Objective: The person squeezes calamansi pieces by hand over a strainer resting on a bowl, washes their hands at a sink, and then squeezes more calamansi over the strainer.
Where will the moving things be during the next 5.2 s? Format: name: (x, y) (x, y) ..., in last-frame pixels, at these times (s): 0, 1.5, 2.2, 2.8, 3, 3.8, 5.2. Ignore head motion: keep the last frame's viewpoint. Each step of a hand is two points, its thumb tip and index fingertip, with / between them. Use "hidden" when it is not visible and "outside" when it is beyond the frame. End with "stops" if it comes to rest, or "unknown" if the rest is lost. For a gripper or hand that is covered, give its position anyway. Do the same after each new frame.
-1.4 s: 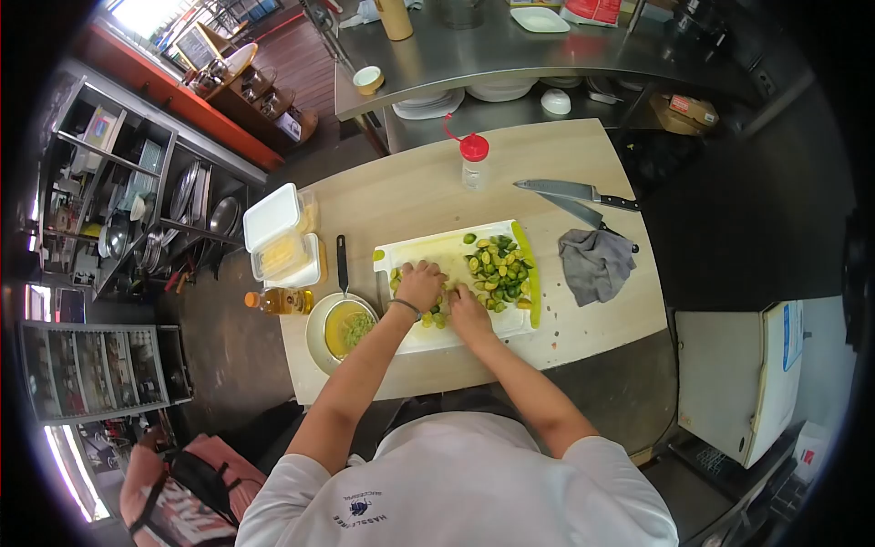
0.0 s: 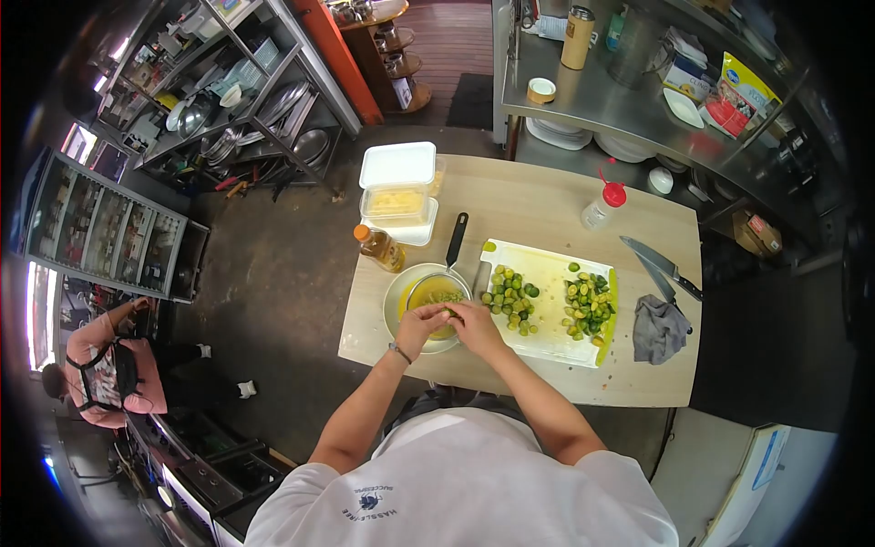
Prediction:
left hand: (444, 313)/(447, 305) (435, 305)/(433, 303) (430, 306)/(433, 303) (432, 305)/(433, 304) (432, 305)/(433, 304) (580, 294)/(579, 289) (529, 304)/(531, 293)
right hand: (450, 318)/(449, 304) (447, 315)/(445, 311) (443, 310)/(443, 307) (442, 311)/(442, 309) (442, 311)/(442, 309) (593, 338)/(597, 335) (534, 311)/(534, 304)

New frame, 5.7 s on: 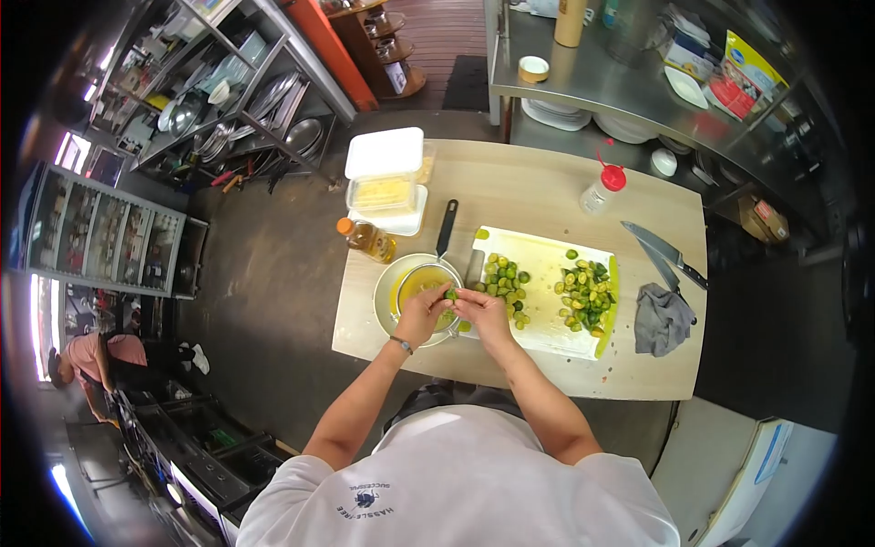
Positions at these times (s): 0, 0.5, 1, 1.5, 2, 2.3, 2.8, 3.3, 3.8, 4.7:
cut calamansi pieces: (450, 295) (424, 303) (425, 305) (426, 306) (424, 306) (426, 306) (458, 304) hidden hidden hidden
left hand: (450, 303)/(448, 283) (420, 307)/(421, 294) (421, 310)/(419, 303) (422, 307)/(423, 302) (420, 307)/(422, 305) (416, 308)/(423, 304) (452, 295)/(453, 292) (578, 283)/(578, 275) (533, 278)/(534, 269) (482, 275)/(482, 265)
right hand: (460, 300)/(457, 291) (422, 311)/(425, 303) (434, 309)/(435, 304) (434, 312)/(436, 310) (433, 309)/(434, 307) (436, 310)/(438, 308) (466, 313)/(468, 310) (611, 324)/(616, 320) (551, 329)/(556, 317) (526, 308)/(530, 305)

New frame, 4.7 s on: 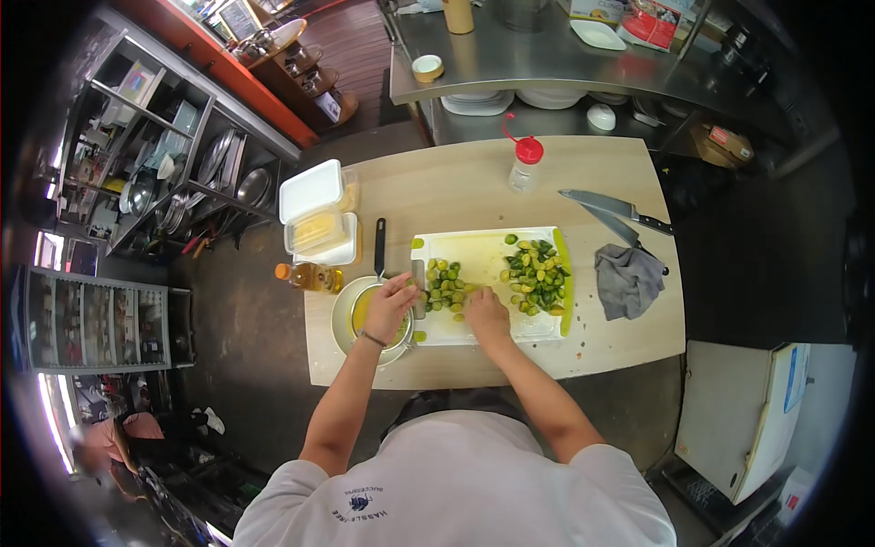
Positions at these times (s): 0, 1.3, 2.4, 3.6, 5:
cut calamansi pieces: (472, 290) (376, 315) (377, 320) (377, 322) hidden
left hand: (411, 286)/(412, 275) (373, 325)/(374, 320) (371, 322)/(372, 321) (374, 322)/(375, 321) (419, 319)/(427, 316)
right hand: (473, 305)/(478, 300) (384, 322)/(384, 318) (374, 318)/(376, 316) (386, 323)/(388, 320) (472, 323)/(470, 308)

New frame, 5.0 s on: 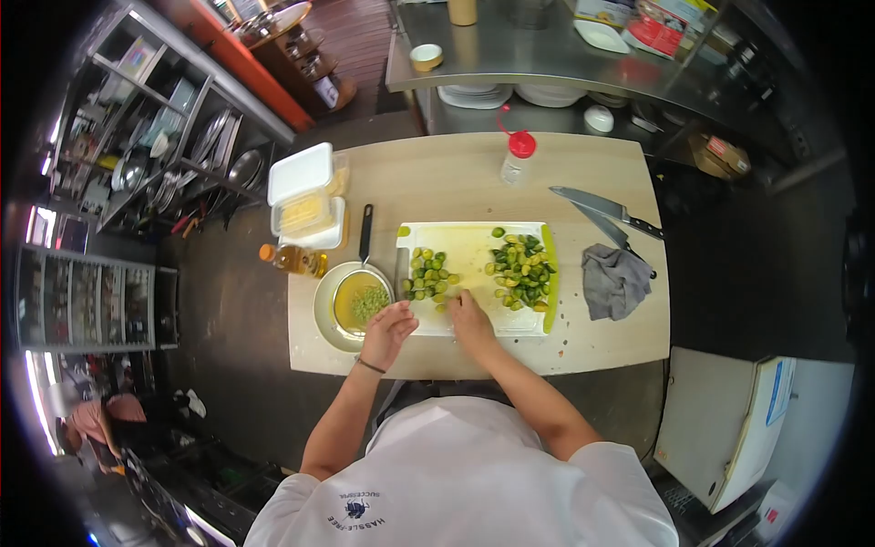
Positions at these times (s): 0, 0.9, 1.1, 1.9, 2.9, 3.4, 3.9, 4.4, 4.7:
cut calamansi pieces: hidden (417, 305) (398, 302) (350, 300) (349, 307) (378, 306) (528, 270) hidden hidden
left hand: (400, 307)/(409, 304) (409, 303)/(412, 297) (386, 304)/(388, 297) (344, 302)/(350, 301) (345, 309)/(346, 306) (369, 305)/(369, 303) (499, 282)/(502, 266) (443, 317)/(444, 303) (363, 298)/(362, 293)
right hand: (454, 314)/(453, 299) (412, 309)/(406, 297) (393, 308)/(394, 295) (343, 306)/(346, 295) (354, 308)/(352, 303) (386, 311)/(387, 303) (536, 274)/(537, 265) (447, 306)/(447, 301) (440, 313)/(441, 308)

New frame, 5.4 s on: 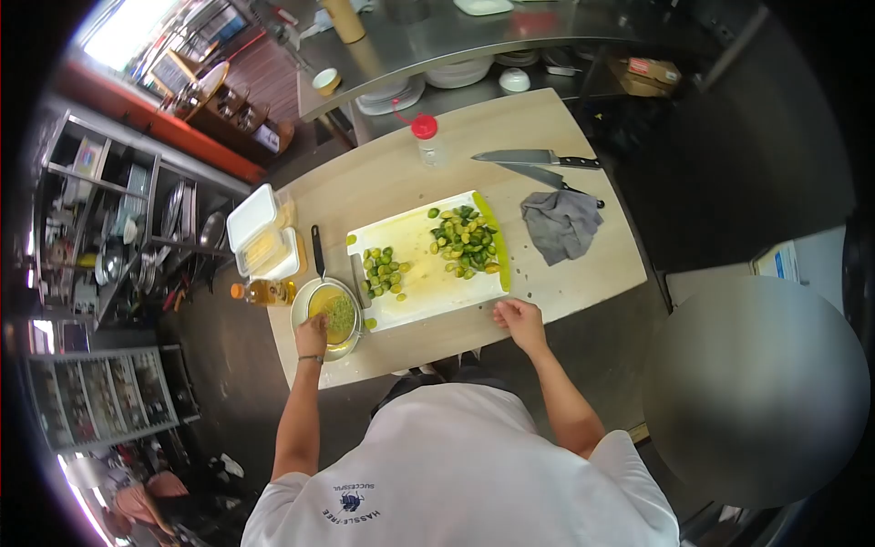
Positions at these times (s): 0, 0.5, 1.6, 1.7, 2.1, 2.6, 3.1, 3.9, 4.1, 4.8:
left hand: (323, 320)/(325, 318) (446, 263)/(445, 250) outside outside outside outside outside outside outside outside
right hand: (500, 304)/(497, 306) (563, 401)/(558, 399) outside outside outside outside outside outside stops

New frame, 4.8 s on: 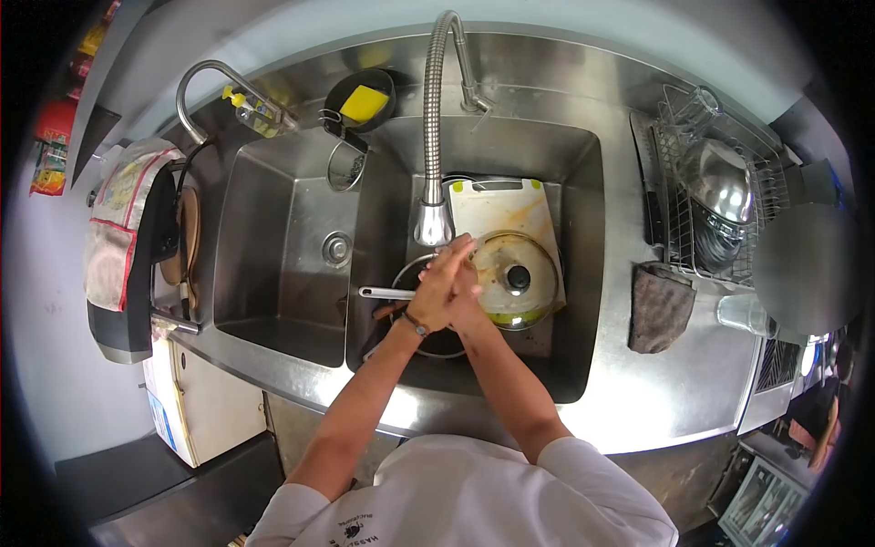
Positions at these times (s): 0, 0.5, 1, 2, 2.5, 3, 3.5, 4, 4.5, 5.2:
left hand: (476, 285)/(469, 243) (441, 255)/(441, 231) (464, 278)/(459, 238) (457, 274)/(463, 238) (415, 242)/(441, 214) (463, 260)/(465, 229) (467, 265)/(469, 236) (459, 261)/(456, 234) (478, 271)/(475, 237) (489, 281)/(485, 240)
right hand: (434, 266)/(430, 260) (438, 249)/(425, 248) (430, 260)/(431, 252) (446, 257)/(439, 246) (448, 233)/(432, 239) (444, 244)/(436, 239) (443, 255)/(431, 246) (441, 252)/(443, 249) (459, 255)/(451, 241) (467, 243)/(450, 232)

